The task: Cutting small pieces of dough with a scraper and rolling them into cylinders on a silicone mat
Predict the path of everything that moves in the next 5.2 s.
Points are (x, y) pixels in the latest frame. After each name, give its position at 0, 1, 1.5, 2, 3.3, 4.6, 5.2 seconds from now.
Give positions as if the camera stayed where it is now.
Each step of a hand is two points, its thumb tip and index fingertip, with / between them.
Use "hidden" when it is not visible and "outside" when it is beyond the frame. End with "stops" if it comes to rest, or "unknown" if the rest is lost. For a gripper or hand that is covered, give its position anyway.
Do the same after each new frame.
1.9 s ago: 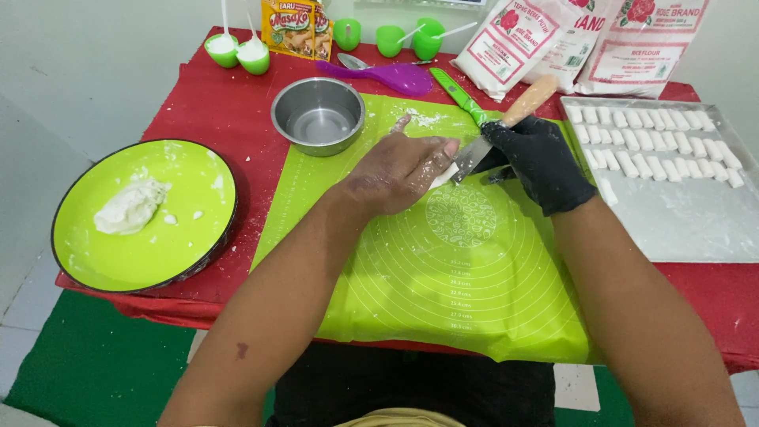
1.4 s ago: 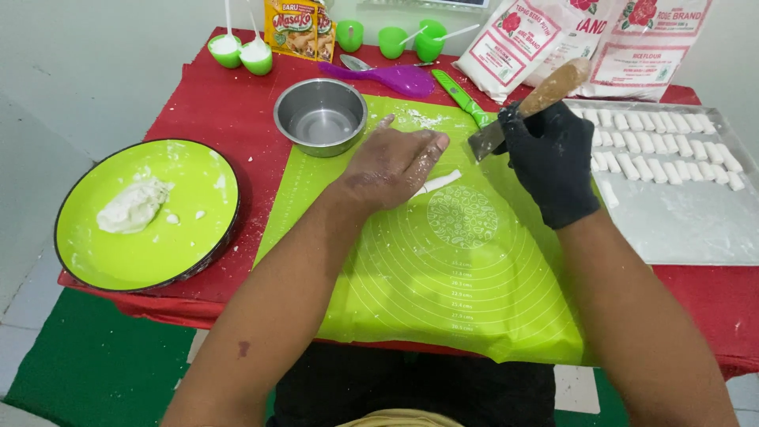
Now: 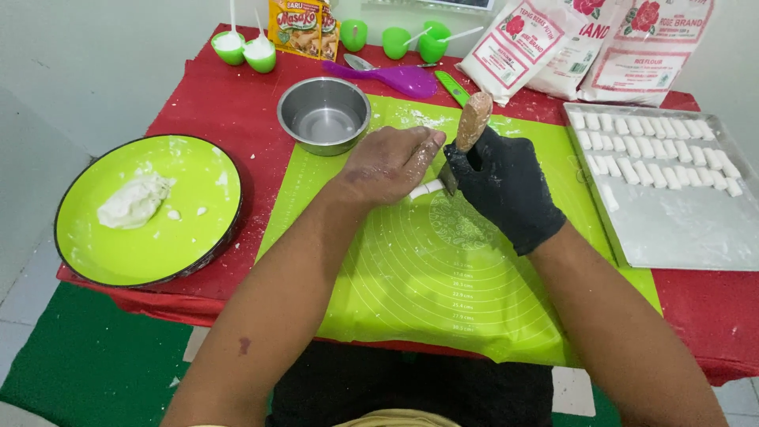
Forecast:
metal scraper with wooden handle: (463, 145) (520, 124) (510, 132) (518, 123) (503, 136) (499, 137) (513, 129)
small white dough piece: (453, 178) (453, 178) (453, 178) (453, 177) (453, 176) (451, 176) (462, 157)
left hand: (435, 129)/(434, 138) (445, 135)/(447, 149) (442, 137)/(450, 146) (447, 115)/(457, 147) (453, 125)/(452, 138) (450, 126)/(446, 147) (446, 120)/(452, 114)
right hand: (450, 146)/(466, 157) (499, 123)/(505, 129) (489, 132)/(492, 136) (495, 120)/(503, 122) (479, 139)/(483, 144) (473, 141)/(479, 145) (492, 124)/(494, 131)

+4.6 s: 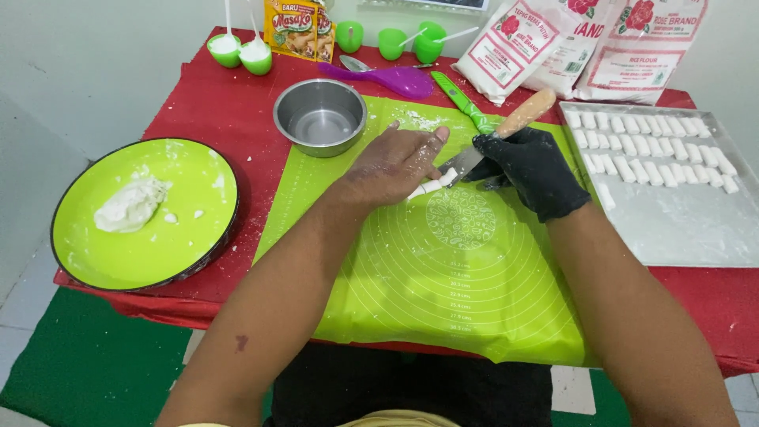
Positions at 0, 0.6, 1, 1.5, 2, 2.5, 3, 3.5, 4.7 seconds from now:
metal scraper with wooden handle: (496, 136) (510, 128) (516, 119) (531, 156) (559, 202) (664, 208) (651, 210) (646, 203) (653, 224)
small white dough piece: (448, 177) (459, 157) (460, 146) (462, 161) (523, 181) (584, 186) (636, 191) (626, 192) (619, 193)
left hand: (446, 127)/(443, 148) (443, 121)/(449, 114) (462, 159)/(457, 127) (462, 176)/(468, 146) (478, 192)/(491, 133) (467, 170)/(480, 125) (462, 169)/(477, 124) stops
right hand: (470, 141)/(476, 145) (489, 124)/(491, 131) (499, 117)/(503, 119) (572, 163)/(558, 143) (570, 220)/(555, 202) (677, 234)/(662, 197) (664, 246)/(639, 197) (661, 233)/(638, 185) (685, 246)/(634, 210)

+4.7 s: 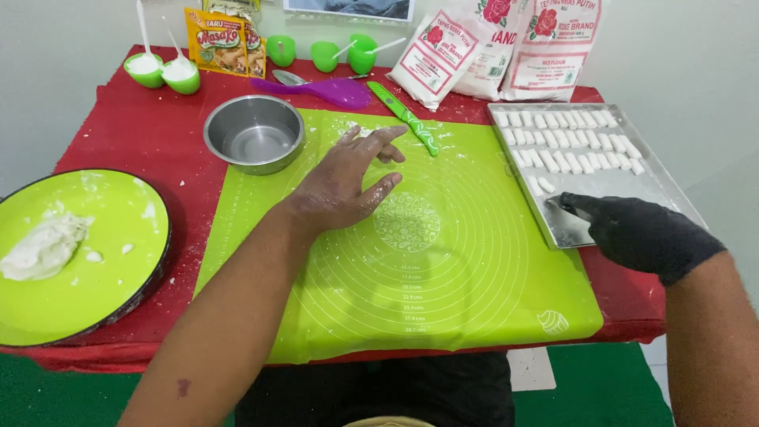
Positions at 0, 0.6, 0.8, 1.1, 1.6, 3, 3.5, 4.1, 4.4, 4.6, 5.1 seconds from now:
metal scraper with wooden handle: (576, 210) (577, 185) (579, 181) (571, 181) (585, 174) (448, 145) (440, 144) (430, 152) (436, 149) (428, 152) (433, 146)
left hand: (396, 176)/(405, 131) (397, 176)/(407, 133) (397, 175)/(407, 132) (397, 176)/(407, 132) (392, 172)/(402, 130) (365, 157)/(370, 165) (364, 154)/(368, 173) (363, 148)/(368, 176) (365, 149)/(369, 174) (365, 149)/(369, 174) (365, 143)/(381, 166)
right hand: (604, 227)/(560, 199) (574, 199)/(561, 187) (578, 198)/(559, 192) (570, 194)/(554, 183) (586, 189)/(576, 163) (424, 149)/(434, 148) (421, 147)/(426, 152) (410, 153)/(418, 161) (416, 149)/(421, 156) (406, 152)/(414, 158) (416, 143)/(421, 144)

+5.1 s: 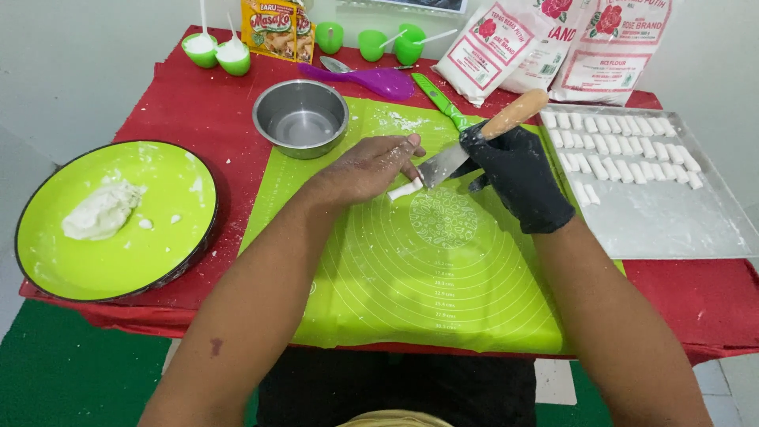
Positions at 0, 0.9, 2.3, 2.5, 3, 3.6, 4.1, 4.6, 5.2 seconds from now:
metal scraper with wooden handle: (478, 140) (464, 151) (467, 147) (472, 143) (473, 144) (460, 152) stops
left hand: (411, 132)/(422, 157) (408, 126)/(410, 150) (414, 128)/(410, 159) (411, 128)/(411, 157) (405, 122)/(412, 146) (405, 129)/(402, 149) (404, 123)/(402, 146) (408, 119)/(408, 147) (416, 124)/(410, 166)
right hand: (461, 136)/(466, 137) (444, 151)/(445, 158) (443, 149)/(448, 159) (448, 144)/(451, 151) (451, 148)/(455, 154) (439, 157)/(437, 163) (441, 156)/(441, 161) stops

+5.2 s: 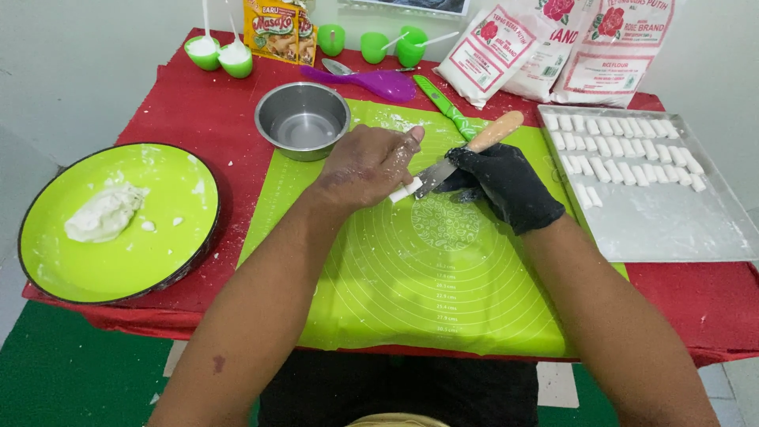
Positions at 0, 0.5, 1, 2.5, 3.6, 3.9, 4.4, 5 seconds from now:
metal scraper with wooden handle: (465, 153) (471, 148) (476, 145) (447, 183) (462, 157) (484, 135) (500, 128) (522, 191)
small white dough piece: (414, 184) (418, 182) (420, 178) (402, 186) (419, 153) (421, 154) (431, 150) (449, 181)
left hand: (418, 127)/(412, 169) (419, 126)/(412, 171) (418, 125)/(417, 158) (410, 131)/(418, 150) (407, 155)/(409, 128) (410, 136)/(407, 127) (437, 165)/(436, 132) (453, 202)/(458, 171)
right hand: (446, 155)/(446, 161) (453, 151)/(454, 153) (457, 149)/(458, 150) (435, 186)/(434, 176) (444, 151)/(451, 147) (461, 134)/(470, 134) (478, 126)/(482, 124) (525, 225)/(508, 187)

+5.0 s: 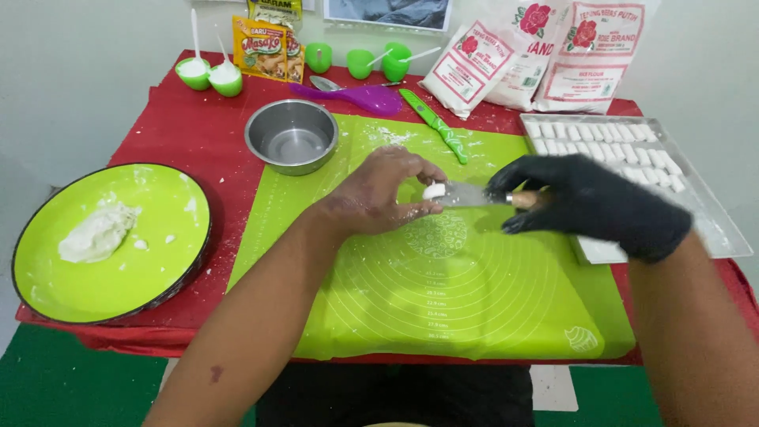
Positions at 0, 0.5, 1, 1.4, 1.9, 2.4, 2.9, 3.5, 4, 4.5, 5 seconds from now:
metal scraper with wooden handle: (504, 198) (621, 181) (615, 211) (610, 208) (603, 204) (603, 213) (607, 225) (626, 203) (441, 155) (463, 147) (436, 163)
small white dough piece: (434, 191) (524, 193) (600, 195) (593, 197) (588, 198) (587, 198) (589, 202) stops
left hand: (439, 211)/(443, 181) (441, 198)/(443, 146) (436, 191)/(439, 151) (434, 189)/(439, 150) (434, 191)/(438, 150) (431, 191)/(438, 151) (431, 188)/(437, 150) (425, 172)/(430, 139) (405, 155)/(405, 154) (395, 149)/(400, 146) (384, 150)/(384, 166)
right hand: (508, 231)/(491, 195) (629, 209)/(614, 177) (632, 237)/(604, 202) (627, 235)/(602, 192) (618, 235)/(596, 189) (617, 244)/(598, 202) (636, 245)/(592, 214) (629, 238)/(610, 194) (436, 163)/(453, 116) (455, 136)/(459, 138) (425, 152)/(430, 157)

